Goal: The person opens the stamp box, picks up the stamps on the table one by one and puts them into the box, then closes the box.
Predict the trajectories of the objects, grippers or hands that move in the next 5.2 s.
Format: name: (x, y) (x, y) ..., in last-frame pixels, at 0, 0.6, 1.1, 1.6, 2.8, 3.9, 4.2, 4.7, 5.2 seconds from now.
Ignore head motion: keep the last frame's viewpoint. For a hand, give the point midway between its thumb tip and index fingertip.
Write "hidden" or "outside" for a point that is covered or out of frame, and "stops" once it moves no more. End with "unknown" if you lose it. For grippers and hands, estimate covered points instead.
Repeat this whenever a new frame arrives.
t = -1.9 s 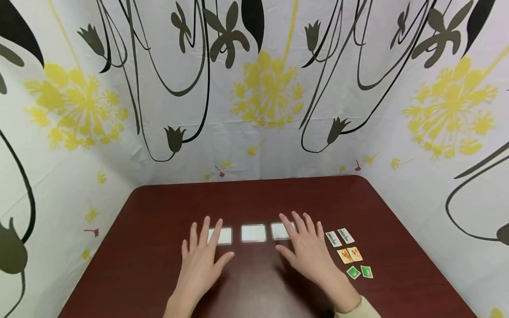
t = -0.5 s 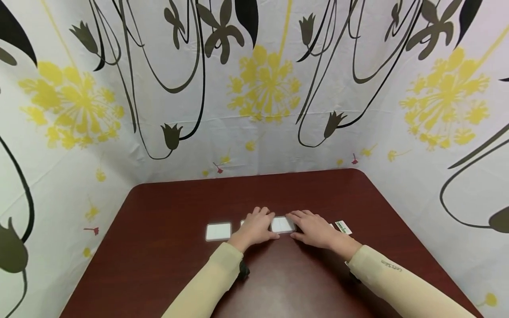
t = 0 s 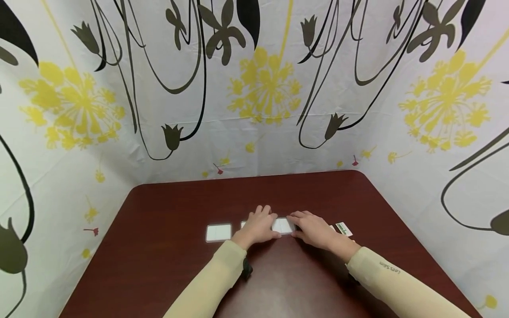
clear plastic box lid: (282, 225) (283, 225) (283, 225) (282, 225) (283, 225) (283, 216) (282, 206) (278, 196) (277, 201)
left hand: (284, 226) (285, 226) (284, 227) (284, 227) (284, 228) (283, 216) (282, 207) (278, 198) (277, 203)
right hand: (294, 226) (293, 226) (293, 225) (293, 225) (294, 226) (295, 215) (294, 207) (289, 197) (288, 202)

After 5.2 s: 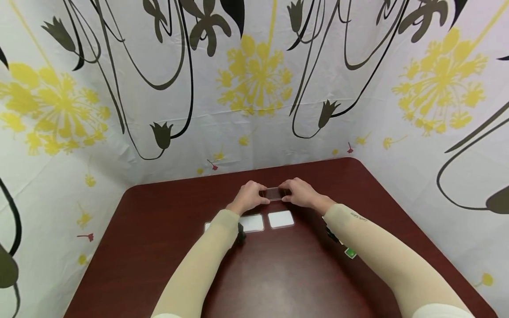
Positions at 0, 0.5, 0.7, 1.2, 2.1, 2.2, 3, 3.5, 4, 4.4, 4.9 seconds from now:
left hand: (274, 195) (273, 196) (273, 196) (271, 193) (252, 205) (250, 209) (249, 222) stops
right hand: (285, 193) (284, 194) (284, 194) (285, 190) (270, 197) (268, 202) (262, 223) stops

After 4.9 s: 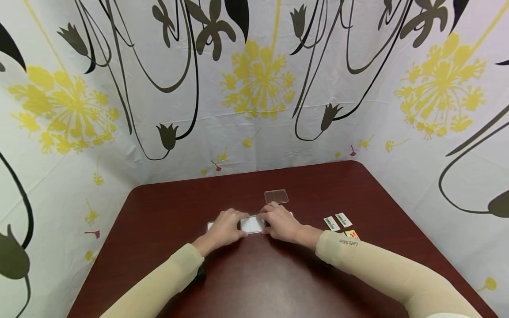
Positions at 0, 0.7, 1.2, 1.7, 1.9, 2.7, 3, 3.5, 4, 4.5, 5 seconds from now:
clear plastic box lid: (253, 223) (252, 224) (252, 224) (252, 223) (252, 221) (250, 203) (250, 198) (249, 196) (249, 198) stops
left hand: (254, 225) (253, 223) (253, 222) (251, 221) (250, 219) (248, 204) (248, 199) (248, 196) (249, 198) stops
right hand: (264, 226) (264, 225) (263, 225) (263, 223) (262, 221) (260, 204) (260, 199) (259, 196) (259, 199) stops

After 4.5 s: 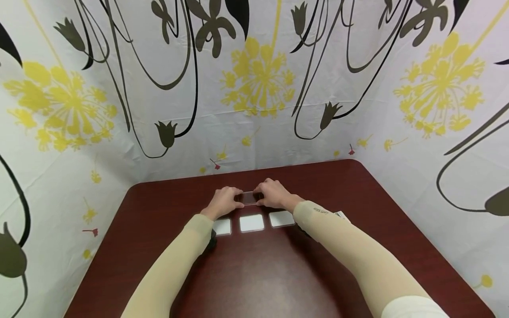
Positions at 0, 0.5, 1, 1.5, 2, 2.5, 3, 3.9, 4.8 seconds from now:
left hand: (249, 198) (248, 199) (247, 198) (241, 197) (228, 206) (220, 212) (220, 223) (220, 228) (220, 229)
right hand: (259, 199) (259, 198) (259, 198) (256, 197) (251, 201) (239, 211) (231, 225) (231, 230) (231, 230)

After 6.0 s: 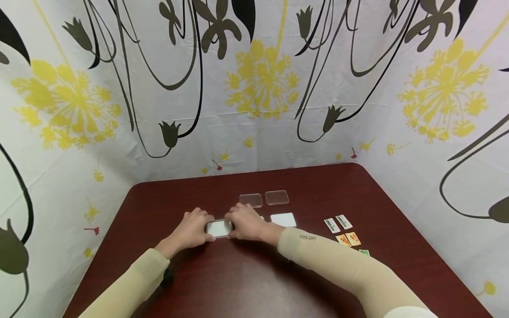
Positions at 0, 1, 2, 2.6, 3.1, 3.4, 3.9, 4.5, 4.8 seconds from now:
clear plastic box lid: (219, 228) (219, 226) (219, 204) (220, 197) (221, 200) stops
left hand: (220, 231) (220, 228) (218, 206) (218, 198) (221, 203) stops
right hand: (231, 232) (231, 227) (229, 205) (229, 199) (231, 202) (231, 204) (231, 205) (231, 204) (236, 203)

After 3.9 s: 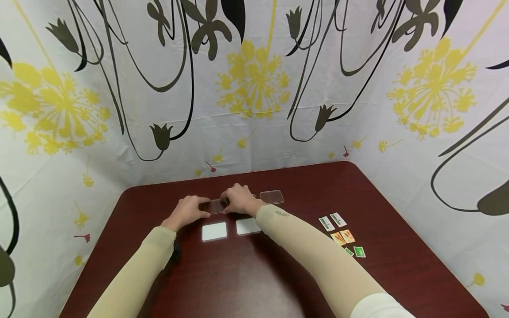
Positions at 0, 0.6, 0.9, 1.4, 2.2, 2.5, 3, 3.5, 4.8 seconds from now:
left hand: (215, 208) (215, 205) (217, 204) (232, 208) (269, 217) (275, 217) (277, 219) (277, 221) (276, 223)
right hand: (226, 207) (226, 205) (231, 205) (245, 204) (292, 206) (307, 209) (325, 214) (335, 218) (339, 219)

